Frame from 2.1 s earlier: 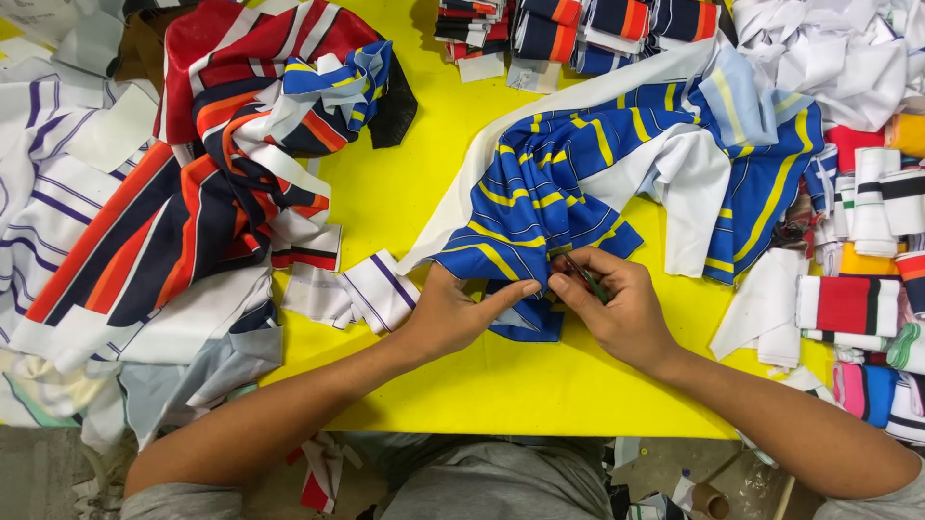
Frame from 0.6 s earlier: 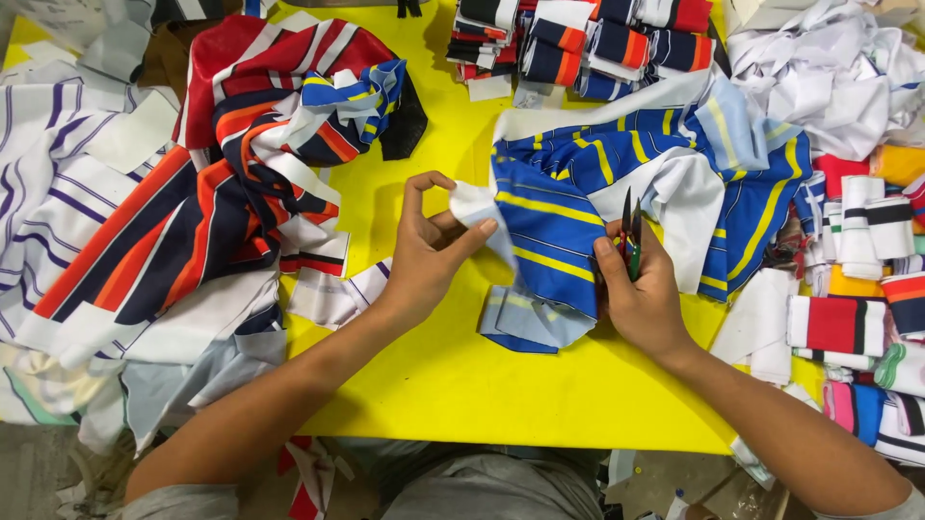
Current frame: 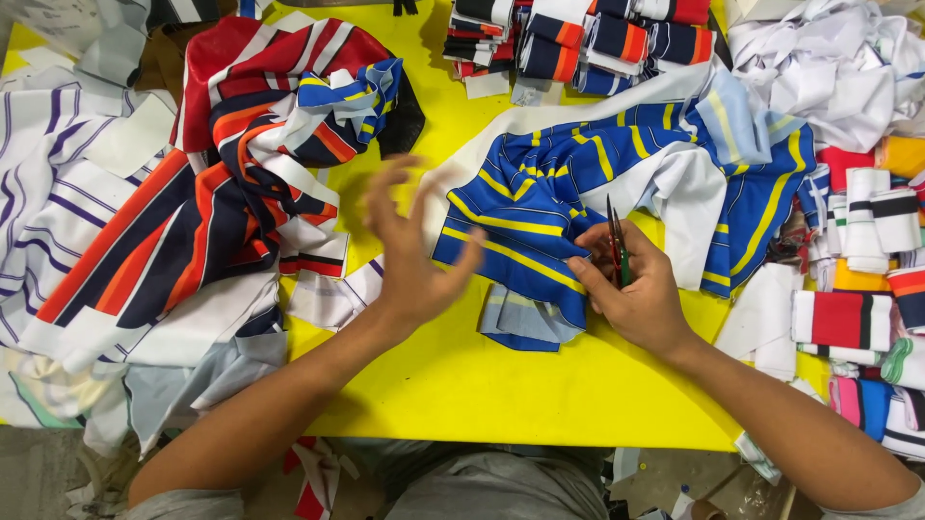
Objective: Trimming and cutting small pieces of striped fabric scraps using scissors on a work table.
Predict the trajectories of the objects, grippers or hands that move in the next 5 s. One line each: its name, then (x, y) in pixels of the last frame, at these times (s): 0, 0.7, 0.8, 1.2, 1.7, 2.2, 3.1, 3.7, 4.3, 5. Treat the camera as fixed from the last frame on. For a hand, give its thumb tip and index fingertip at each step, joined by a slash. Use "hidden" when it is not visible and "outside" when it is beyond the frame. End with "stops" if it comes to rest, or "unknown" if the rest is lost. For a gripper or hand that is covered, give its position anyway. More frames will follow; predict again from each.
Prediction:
thread snips with red and green handles: (617, 246) (626, 235) (620, 237) (609, 248) (611, 251) (628, 236) (604, 274) (609, 271) (640, 261) (595, 280)
left hand: (480, 230)/(456, 174) (527, 272)/(505, 208) (529, 281)/(500, 212) (534, 275)/(524, 199) (519, 272)/(519, 257) (503, 252)/(507, 203) (476, 224)/(482, 225) (520, 296)/(508, 304) (530, 292)/(520, 235) (522, 272)/(513, 239)
right hand: (572, 257)/(578, 239) (581, 253)/(581, 242) (572, 258)/(574, 245) (570, 263)/(571, 258) (583, 249)/(577, 259) (608, 235)/(589, 256) (547, 281)/(570, 278) (555, 270)/(600, 295) (568, 268)/(626, 294) (533, 288)/(583, 311)

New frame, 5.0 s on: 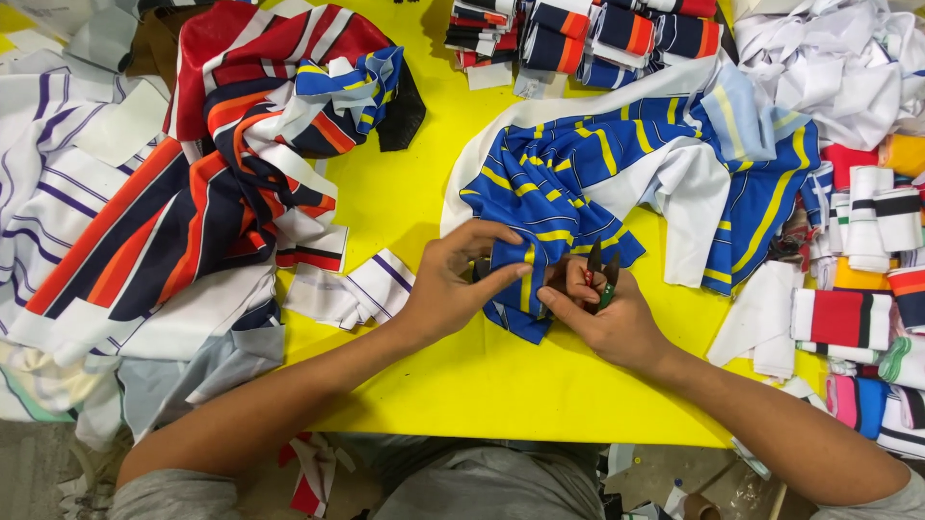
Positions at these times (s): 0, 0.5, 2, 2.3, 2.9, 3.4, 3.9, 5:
thread snips with red and green handles: (600, 277) (594, 296) (567, 295) stops
left hand: (526, 269)/(518, 235) (523, 262)/(481, 179) (530, 276)/(522, 224) (524, 278)/(520, 257) (528, 284)/(522, 239) (525, 282)/(521, 230) (529, 286)/(519, 229) (531, 298)/(522, 235)
right hand: (537, 285)/(588, 309) (620, 266)/(583, 307) (578, 282)/(566, 327) stops

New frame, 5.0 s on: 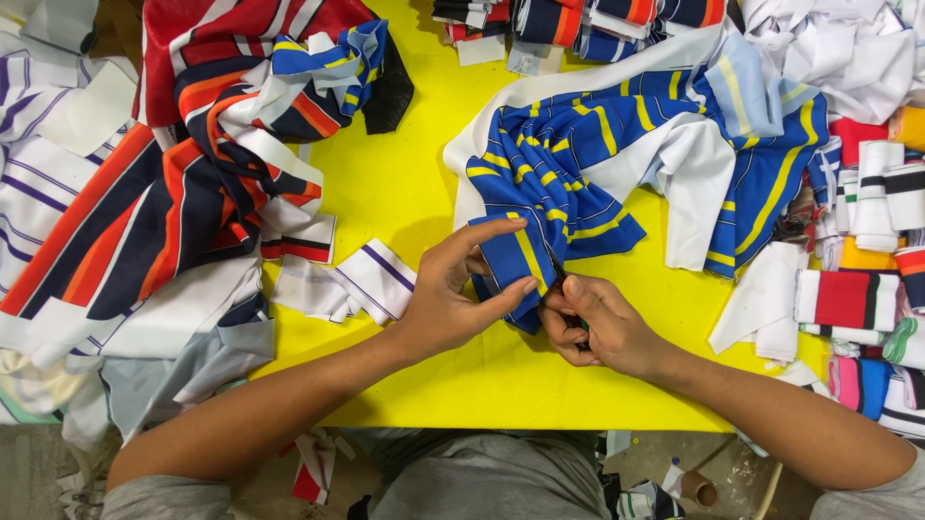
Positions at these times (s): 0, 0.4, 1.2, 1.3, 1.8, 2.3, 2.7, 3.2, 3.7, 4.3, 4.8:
left hand: (528, 288)/(517, 221) (531, 293)/(521, 226) (532, 297)/(527, 231) (532, 297)/(527, 231) (536, 300)/(531, 235) (533, 283)/(529, 230) (522, 278)/(516, 231) (527, 286)/(517, 229) (528, 294)/(508, 226) stops

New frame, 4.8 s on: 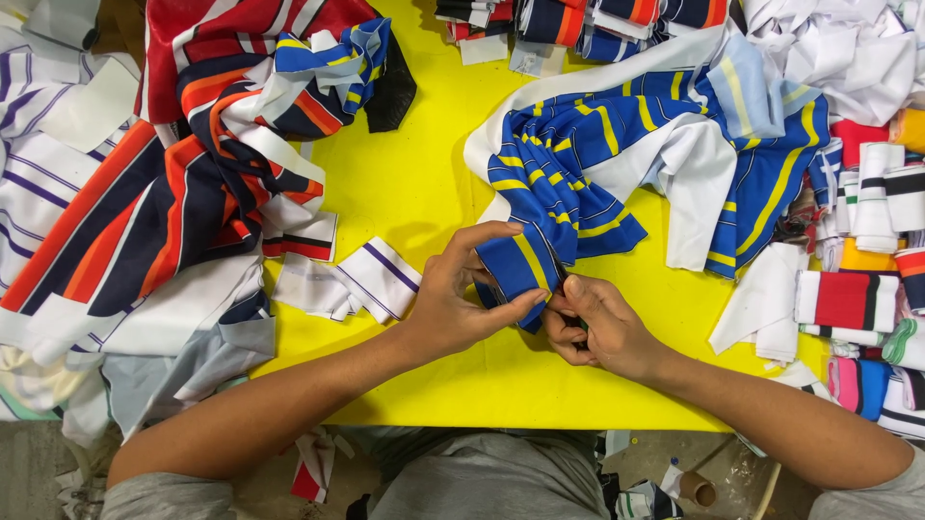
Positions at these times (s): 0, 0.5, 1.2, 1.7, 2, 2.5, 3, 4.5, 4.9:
left hand: (534, 303)/(510, 227) (536, 301)/(512, 223) (528, 284)/(500, 219) (528, 285)/(501, 220) (532, 292)/(504, 222) (532, 294)/(503, 221) (531, 296)/(502, 223) (540, 309)/(514, 232) (541, 311)/(518, 236)

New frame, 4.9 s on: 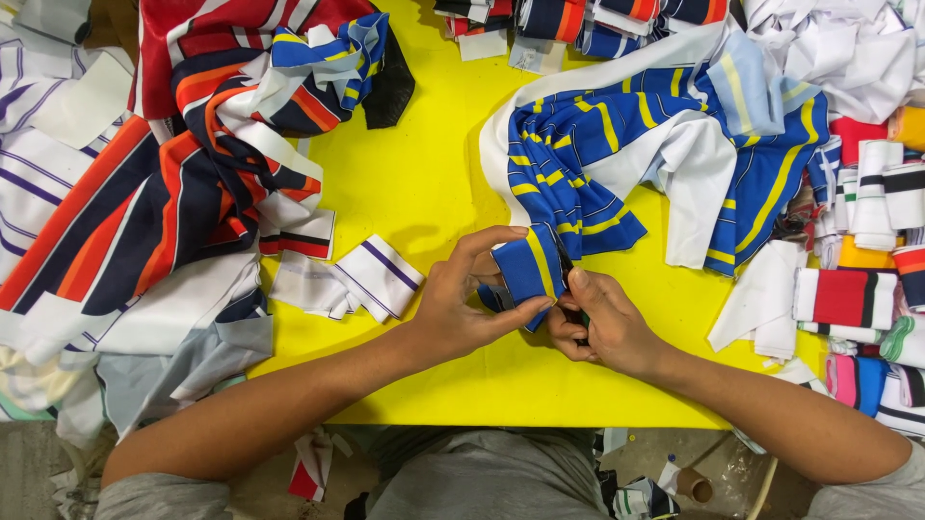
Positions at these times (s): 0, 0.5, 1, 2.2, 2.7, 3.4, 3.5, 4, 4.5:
thread snips with red and green handles: (569, 276) (564, 280) (566, 278) (561, 285) (562, 289) stops
left hand: (542, 309)/(519, 233) (522, 260)/(498, 203) (530, 280)/(493, 202) (531, 271)/(503, 205) (530, 275)/(503, 210) (529, 278)/(503, 213) stops
right hand: (575, 267)/(572, 321) (574, 266)/(568, 318) (576, 268)/(568, 316) (571, 272)/(554, 319) (568, 274)/(563, 320) (570, 279)/(564, 324) stops

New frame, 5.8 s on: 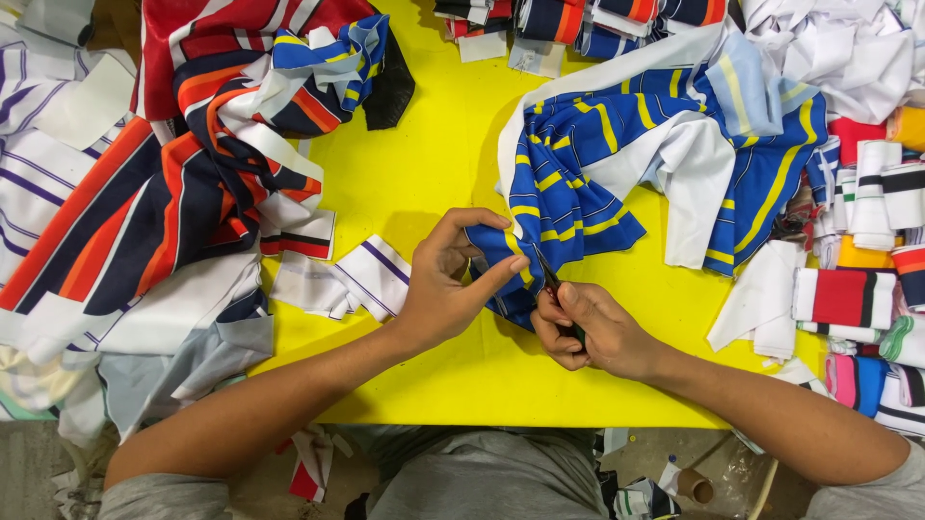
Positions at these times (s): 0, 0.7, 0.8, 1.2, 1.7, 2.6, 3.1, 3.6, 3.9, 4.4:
thread snips with red and green handles: (556, 292) (559, 292) (558, 292) (559, 292) (559, 292) (552, 291) (549, 284) (548, 280) (545, 276) (543, 273)
left hand: (517, 264)/(500, 220) (528, 284)/(503, 229) (527, 281)/(503, 230) (525, 283)/(503, 230) (531, 288)/(509, 233) (524, 281)/(494, 223) (525, 275)/(497, 215) (527, 278)/(510, 228) (522, 265)/(508, 228) (528, 274)/(515, 242)
right hand: (565, 279)/(564, 329) (571, 279)/(564, 326) (569, 277)/(564, 326) (569, 278)/(564, 327) (569, 279)/(564, 328) (560, 284)/(556, 331) (550, 291)/(544, 330) (551, 289)/(540, 326) (547, 290)/(541, 321) (547, 287)/(543, 315)

